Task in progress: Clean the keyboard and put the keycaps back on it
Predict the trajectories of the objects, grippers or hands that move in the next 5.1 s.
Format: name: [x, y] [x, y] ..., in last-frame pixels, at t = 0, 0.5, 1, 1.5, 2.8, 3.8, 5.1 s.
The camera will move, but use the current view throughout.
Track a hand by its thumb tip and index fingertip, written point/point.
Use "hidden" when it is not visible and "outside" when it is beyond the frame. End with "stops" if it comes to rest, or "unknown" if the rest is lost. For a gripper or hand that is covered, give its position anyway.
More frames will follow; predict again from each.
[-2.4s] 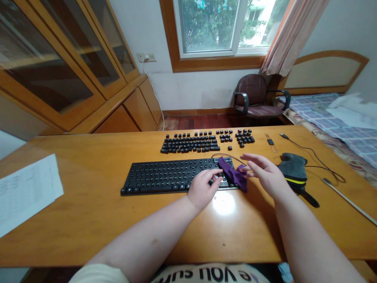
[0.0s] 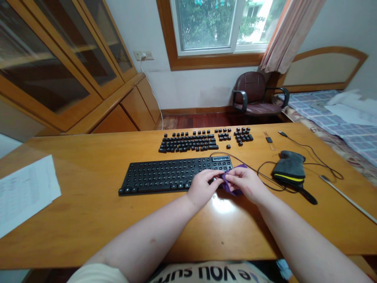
right hand: [224, 176]/[226, 180] [225, 179]/[228, 180] [226, 176]/[230, 179] [224, 179]/[229, 178] [221, 181]/[225, 175] [229, 174]/[231, 173] [229, 175]/[231, 175]

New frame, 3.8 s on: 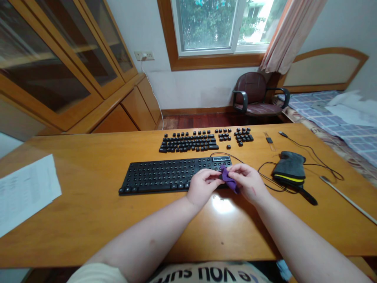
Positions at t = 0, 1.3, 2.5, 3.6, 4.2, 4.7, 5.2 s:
purple cloth: [229, 179] [232, 184] [261, 170] stops
black keycap: [220, 177] [224, 178] [223, 175] [223, 182] [224, 183] [229, 183] [229, 183]
left hand: [224, 182]/[222, 175] [223, 182]/[224, 176] [221, 182]/[222, 171] [222, 187]/[224, 179] [222, 190]/[223, 182] [223, 184]/[223, 177] [221, 182]/[222, 178]
right hand: [229, 174]/[231, 173] [229, 175]/[231, 175] [227, 174]/[223, 171] [226, 176]/[225, 177] [226, 177]/[226, 179] [246, 153]/[246, 146] [242, 149]/[242, 147]

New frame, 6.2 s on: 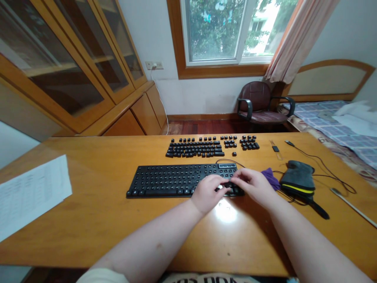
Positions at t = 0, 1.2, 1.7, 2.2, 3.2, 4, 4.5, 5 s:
purple cloth: [270, 178] [226, 193] [231, 193] [229, 192] [232, 189] [235, 194] [232, 190] [236, 190]
left hand: [228, 188]/[230, 183] [220, 185]/[218, 185] [221, 186]/[218, 188] [221, 187]/[219, 190] [227, 184]/[225, 176] [228, 186]/[226, 179] [231, 187]/[226, 183] [231, 186]/[227, 180]
right hand: [234, 177]/[236, 179] [228, 182]/[230, 181] [227, 181]/[228, 181] [227, 187]/[232, 184] [230, 180]/[229, 178] [231, 185]/[225, 181] [233, 186]/[225, 181] [236, 182]/[229, 180]

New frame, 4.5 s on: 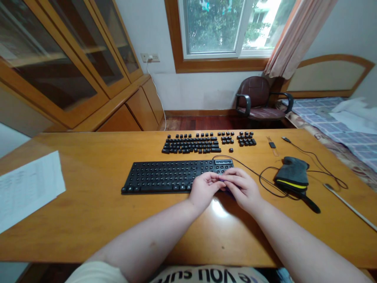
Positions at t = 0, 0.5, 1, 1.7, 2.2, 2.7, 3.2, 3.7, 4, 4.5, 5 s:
purple cloth: [227, 186] [231, 186] [229, 182] [247, 172] [258, 170] stops
wide black keycap: [222, 177] [223, 177] [223, 179] [223, 178] [224, 179] [222, 183] [221, 185] [221, 183] [221, 184] [223, 186] [226, 187]
left hand: [226, 183]/[221, 179] [226, 182]/[223, 176] [224, 184]/[217, 175] [222, 182]/[222, 174] [222, 183]/[219, 171] [214, 175]/[216, 173] [213, 178]/[218, 178] [222, 187]/[221, 180] [225, 189]/[223, 176] [224, 191]/[225, 174] [221, 195]/[217, 186]
right hand: [229, 182]/[220, 178] [231, 178]/[225, 176] [226, 182]/[222, 178] [255, 159]/[252, 156] [230, 181]/[223, 175] [225, 180]/[222, 178] [222, 182]/[219, 184] [225, 183]/[221, 184] [224, 184]/[222, 187] [224, 183]/[223, 186] [244, 159]/[242, 158]

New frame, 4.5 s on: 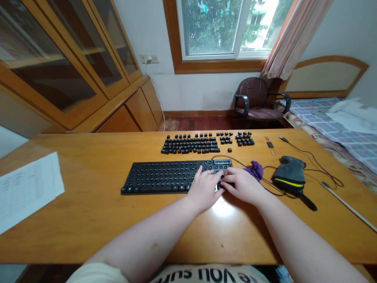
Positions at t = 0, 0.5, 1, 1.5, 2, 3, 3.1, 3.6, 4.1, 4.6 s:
purple cloth: [255, 170] [255, 170] [255, 170] [255, 170] [255, 170] [255, 170] [257, 168] [266, 155] [246, 164] [270, 163]
small black keycap: [230, 150] [230, 150] [230, 150] [231, 146] [215, 168] hidden hidden hidden hidden [200, 167]
left hand: [223, 190]/[224, 173] [220, 194]/[216, 186] [220, 192]/[219, 183] [222, 187]/[220, 172] [220, 175]/[215, 166] [205, 181]/[213, 177] [206, 182]/[213, 179] [205, 175]/[205, 167] [205, 174]/[203, 166] [203, 171]/[200, 165]
right hand: [223, 183]/[222, 185] [243, 159]/[240, 158] [232, 151]/[228, 147] [232, 149]/[228, 141] [218, 171]/[214, 163] [248, 162]/[247, 162] unknown

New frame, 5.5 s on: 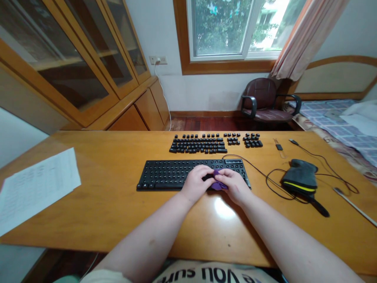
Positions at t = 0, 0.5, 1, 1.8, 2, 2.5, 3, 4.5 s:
left hand: [214, 178]/[215, 174] [215, 180]/[218, 176] [217, 179]/[218, 174] [218, 177]/[219, 169] [215, 174]/[217, 166] stops
right hand: [216, 177]/[217, 175] [217, 179]/[219, 178] [217, 180]/[222, 178] [220, 175]/[223, 175] [221, 174]/[222, 174] [221, 171]/[223, 175] [221, 170]/[222, 174] [220, 173]/[221, 175]

